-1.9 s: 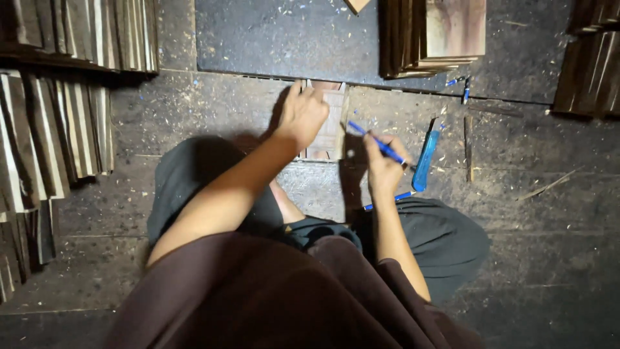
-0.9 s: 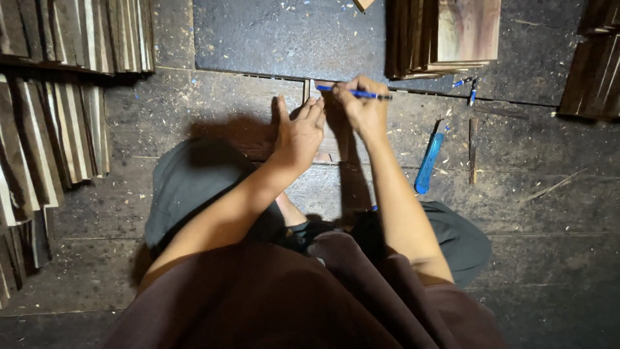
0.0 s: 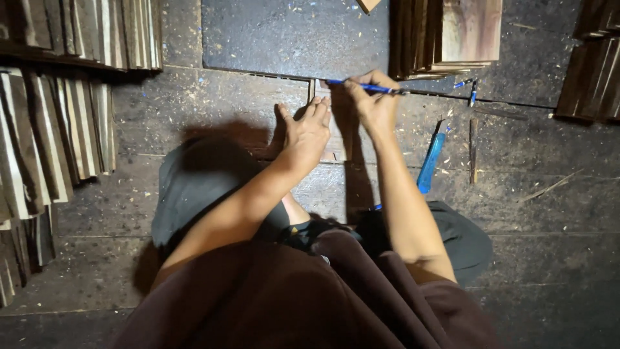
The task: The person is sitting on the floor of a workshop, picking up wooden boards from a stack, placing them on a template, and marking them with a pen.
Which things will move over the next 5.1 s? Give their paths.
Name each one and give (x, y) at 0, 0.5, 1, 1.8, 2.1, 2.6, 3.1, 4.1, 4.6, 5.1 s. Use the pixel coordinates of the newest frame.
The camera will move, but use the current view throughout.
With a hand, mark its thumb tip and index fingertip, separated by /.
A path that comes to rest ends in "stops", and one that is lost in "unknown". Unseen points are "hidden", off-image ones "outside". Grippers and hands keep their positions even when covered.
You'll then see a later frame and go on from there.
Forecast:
blue pencil: (366, 87) (368, 50) (375, 164) (335, 195) (340, 195) (337, 193) (376, 122) (315, 159) (306, 163) (338, 170)
left hand: (318, 140)/(325, 116) (322, 137)/(327, 116) (308, 142)/(323, 112) (306, 138)/(320, 113) (310, 145)/(322, 109) (308, 145)/(321, 110) (317, 146)/(325, 107) (330, 84)/(333, 80) (326, 88)/(349, 46) (309, 120)/(300, 97)
right hand: (348, 86)/(352, 89) (355, 68)/(353, 70) (360, 153)/(366, 158) (326, 189)/(326, 189) (331, 190)/(331, 186) (335, 190)/(336, 185) (366, 111)/(369, 112) (309, 162)/(310, 148) (306, 163)/(309, 149) (311, 159)/(342, 134)

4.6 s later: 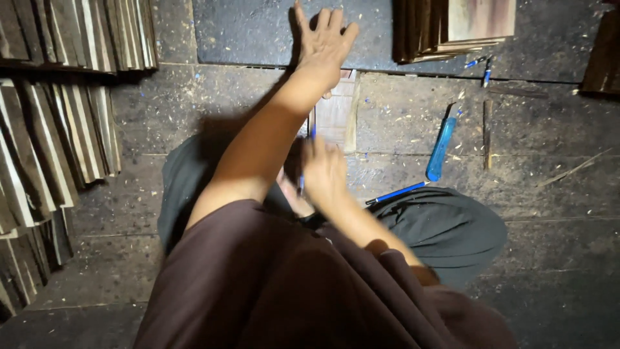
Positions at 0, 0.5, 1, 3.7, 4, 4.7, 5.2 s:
blue pencil: (308, 157) (341, 163) (399, 159) (469, 65) (455, 105) (364, 184) (375, 184)
notched wooden template: (334, 111) (338, 123) (406, 120) hidden (412, 138) stops
reddish wooden board with dark knot: (480, 16) (480, 16) (480, 16) outside (462, 20) (337, 139) (336, 140)
left hand: (327, 79)/(349, 33) (309, 113)/(299, 89) (343, 131)/(316, 104) (124, 214)/(122, 213) (325, 176)/(324, 145) (326, 146)/(325, 123) (316, 129)/(327, 119)
right hand: (308, 157)/(310, 142) (313, 153)/(344, 125) (374, 146)/(403, 134) (425, 26)/outside (409, 72)/(476, 56) (349, 172)/(367, 154) (356, 171)/(366, 155)

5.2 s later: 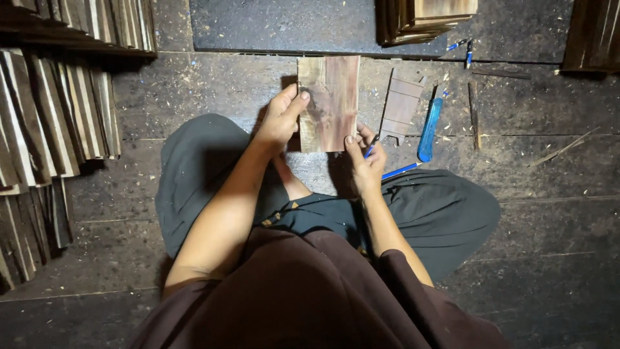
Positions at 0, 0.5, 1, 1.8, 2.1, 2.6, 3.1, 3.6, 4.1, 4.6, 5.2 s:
blue pencil: (369, 150) (368, 147) (332, 156) (362, 143) (363, 141) (358, 142) (362, 131) (359, 146) (360, 145) (383, 138) (382, 135)
reddish wooden board with dark knot: (327, 104) (331, 101) (322, 103) (324, 101) (326, 105) (327, 109) (335, 115) (330, 109) (329, 110) (331, 115) (347, 97)
left hand: (308, 92)/(318, 85) (321, 101)/(324, 82) (311, 92)/(311, 91) (300, 94)/(298, 78) (302, 95)/(301, 80) (305, 97)/(305, 83) (317, 102)/(322, 83) (309, 97)/(309, 82) (320, 104)/(311, 83) (315, 111)/(295, 69) (311, 97)/(313, 114)
right hand: (350, 139)/(358, 124) (348, 134)/(362, 120) (303, 146)/(320, 119) (349, 128)/(350, 121) (348, 125)/(349, 117) (344, 124)/(346, 124) (359, 118)/(352, 129) (343, 129)/(346, 125) (346, 130)/(347, 126) (359, 133)/(376, 101) (359, 117)/(364, 112)

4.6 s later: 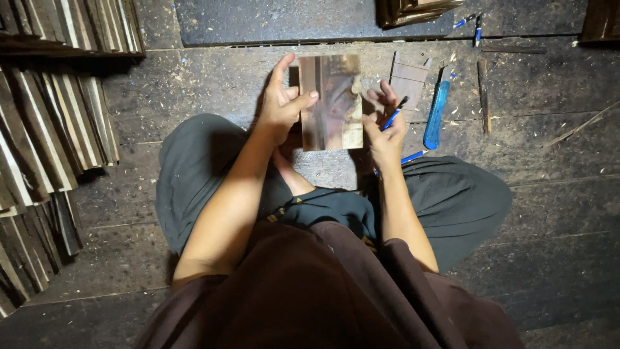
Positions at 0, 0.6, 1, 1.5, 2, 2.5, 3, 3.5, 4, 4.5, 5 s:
blue pencil: (387, 126) (386, 123) (386, 112) (375, 110) (372, 112) (367, 117) (371, 113) (365, 109) (357, 117) (352, 118) (375, 112)
reddish wooden board with dark knot: (331, 103) (348, 82) (342, 77) (336, 79) (325, 74) (326, 77) (334, 74) (321, 75) (320, 85) (318, 82) (324, 78)
left hand: (314, 99)/(292, 54) (309, 84)/(313, 102) (318, 105)/(316, 100) (322, 111)/(317, 86) (316, 105)/(308, 84) (313, 106)/(307, 84) (319, 104)/(316, 82) (306, 100)/(301, 84) (307, 113)/(296, 97) (302, 135)/(293, 66) (321, 118)/(322, 94)
right hand: (362, 121)/(380, 86) (361, 103)/(367, 98) (375, 94)/(369, 92) (350, 99)/(356, 88) (357, 102)/(357, 84) (349, 105)/(355, 85) (355, 105)/(361, 84) (332, 117)/(353, 80) (323, 129)/(338, 104) (327, 127)/(346, 93) (344, 115)/(360, 86)

